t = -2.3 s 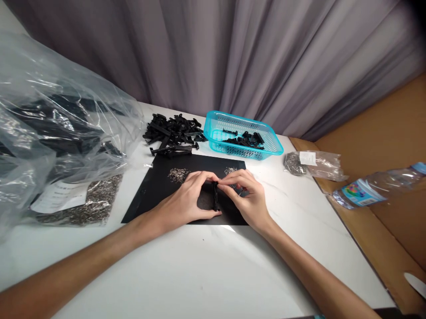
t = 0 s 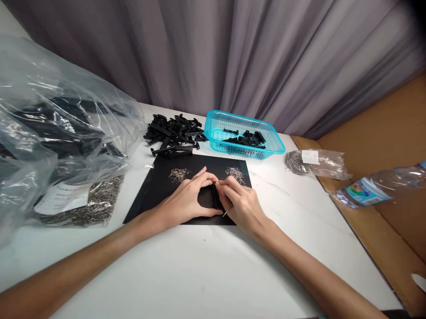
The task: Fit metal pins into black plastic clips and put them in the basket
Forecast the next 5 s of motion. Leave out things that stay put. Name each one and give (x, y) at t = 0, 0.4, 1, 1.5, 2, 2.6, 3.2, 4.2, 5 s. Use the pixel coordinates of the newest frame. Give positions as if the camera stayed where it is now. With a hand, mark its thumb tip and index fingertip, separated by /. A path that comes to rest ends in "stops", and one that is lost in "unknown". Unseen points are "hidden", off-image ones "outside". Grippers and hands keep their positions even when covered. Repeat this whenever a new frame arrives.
thin metal pick tool: (226, 212) (227, 208) (227, 202) (223, 204) (225, 206) (222, 208) (226, 212) hidden hidden
right hand: (221, 188)/(215, 190) (222, 187)/(219, 186) (224, 183)/(223, 188) (234, 190)/(222, 191) (225, 188)/(221, 186) (223, 189)/(219, 190) (222, 193)/(215, 192) (232, 176)/(224, 190) (236, 181)/(234, 193)

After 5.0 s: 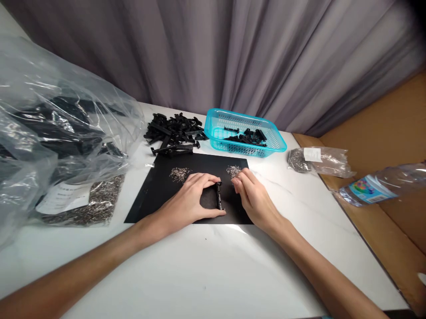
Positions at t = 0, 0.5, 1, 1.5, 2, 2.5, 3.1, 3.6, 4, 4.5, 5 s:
black plastic clip: (219, 197) (220, 197) (219, 197) (220, 197) (211, 183) (210, 178) (213, 176) (222, 193) stops
thin metal pick tool: hidden hidden hidden hidden (222, 183) (220, 188) (234, 186) (234, 180) (231, 181) stops
left hand: (226, 212)/(221, 185) (227, 213)/(221, 186) (226, 213)/(221, 185) (225, 212)/(220, 185) (218, 194)/(221, 185) (215, 188)/(218, 188) (221, 191)/(221, 191) (227, 212)/(221, 166) (226, 209)/(224, 169) stops
right hand: (236, 179)/(235, 192) (224, 190)/(221, 183) (224, 188)/(220, 185) (230, 190)/(221, 185) (231, 186)/(225, 185) (226, 191)/(220, 188) (227, 188)/(229, 191) (232, 183)/(230, 183) (228, 184)/(226, 184) stops

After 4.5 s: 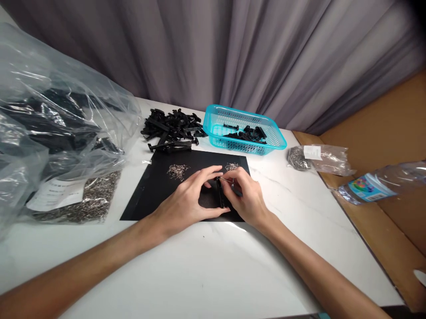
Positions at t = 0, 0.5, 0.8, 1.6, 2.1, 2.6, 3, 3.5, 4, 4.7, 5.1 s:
thin metal pick tool: (228, 181) (227, 181) (228, 182) (224, 196) (231, 193) (228, 194) (231, 197) (233, 195) (230, 197) (227, 197) (233, 195)

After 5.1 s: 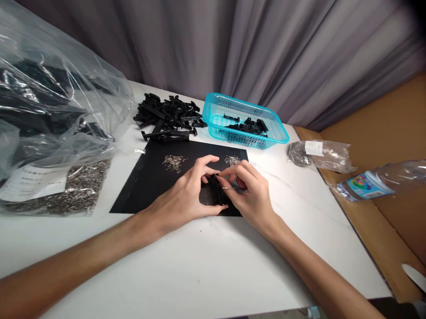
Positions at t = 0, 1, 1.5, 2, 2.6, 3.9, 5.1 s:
black plastic clip: (217, 190) (220, 195) (220, 194) (213, 182) (213, 188) stops
left hand: (223, 207)/(219, 161) (225, 212)/(222, 168) (225, 212)/(222, 169) (215, 197)/(213, 163) (218, 205)/(218, 175) (221, 210)/(210, 179) (220, 202)/(212, 180)
right hand: (224, 177)/(220, 179) (225, 181)/(225, 183) (225, 180)/(224, 182) (225, 202)/(216, 195) (232, 177)/(225, 178) (216, 176)/(214, 175) (221, 175)/(216, 180)

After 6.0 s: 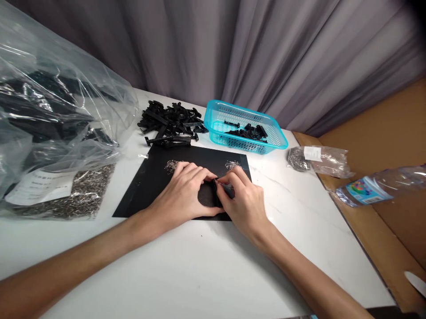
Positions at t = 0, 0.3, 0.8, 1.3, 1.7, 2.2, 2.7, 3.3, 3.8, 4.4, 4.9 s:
black plastic clip: (216, 194) (217, 194) (215, 194) (216, 193) (216, 193) (216, 194) (216, 193) (216, 194) (216, 193) (214, 187) (255, 131)
thin metal pick tool: hidden hidden hidden hidden hidden hidden (232, 179) (229, 177) (239, 174) (225, 186) (237, 185)
left hand: (220, 205)/(214, 185) (220, 204)/(213, 185) (219, 204)/(213, 185) (222, 209)/(213, 182) (221, 209)/(214, 183) (221, 210)/(214, 185) (220, 210)/(214, 182) (220, 211)/(215, 183) (220, 211)/(214, 183) (219, 203)/(217, 174) (169, 148)/(174, 147)
right hand: (222, 182)/(220, 186) (222, 181)/(219, 185) (223, 186)/(217, 189) (224, 175)/(222, 177) (218, 178)/(220, 180) (213, 179)/(222, 183) (239, 164)/(235, 175) (237, 165)/(231, 175) (250, 158)/(244, 171) (213, 192)/(219, 198) (257, 130)/(258, 134)

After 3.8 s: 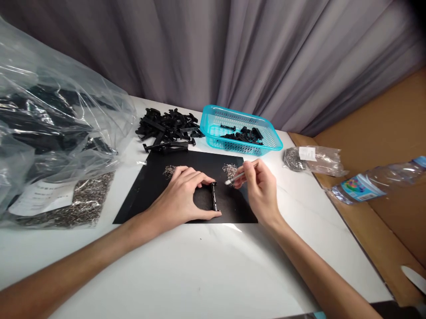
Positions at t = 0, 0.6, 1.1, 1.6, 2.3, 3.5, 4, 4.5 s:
black plastic clip: (214, 197) (213, 190) (251, 134) hidden hidden hidden hidden hidden
black plastic clip: (178, 144) (178, 144) (173, 146) (175, 147) (189, 157) (188, 158) (188, 160) (192, 166)
thin metal pick tool: (236, 177) (223, 189) (235, 188) (246, 187) (195, 199) hidden hidden hidden
left hand: (219, 214)/(213, 186) (218, 206)/(215, 178) (168, 154)/(173, 153) (177, 150)/(179, 146) (190, 160)/(195, 150) (188, 159)/(193, 153) (189, 161)/(195, 155) (202, 171)/(203, 159)
right hand: (245, 162)/(241, 174) (212, 196)/(217, 201) (253, 133)/(254, 137) (234, 188)/(225, 183) (185, 204)/(188, 178) (199, 188)/(201, 187) (199, 192)/(201, 191) (210, 192)/(213, 196)

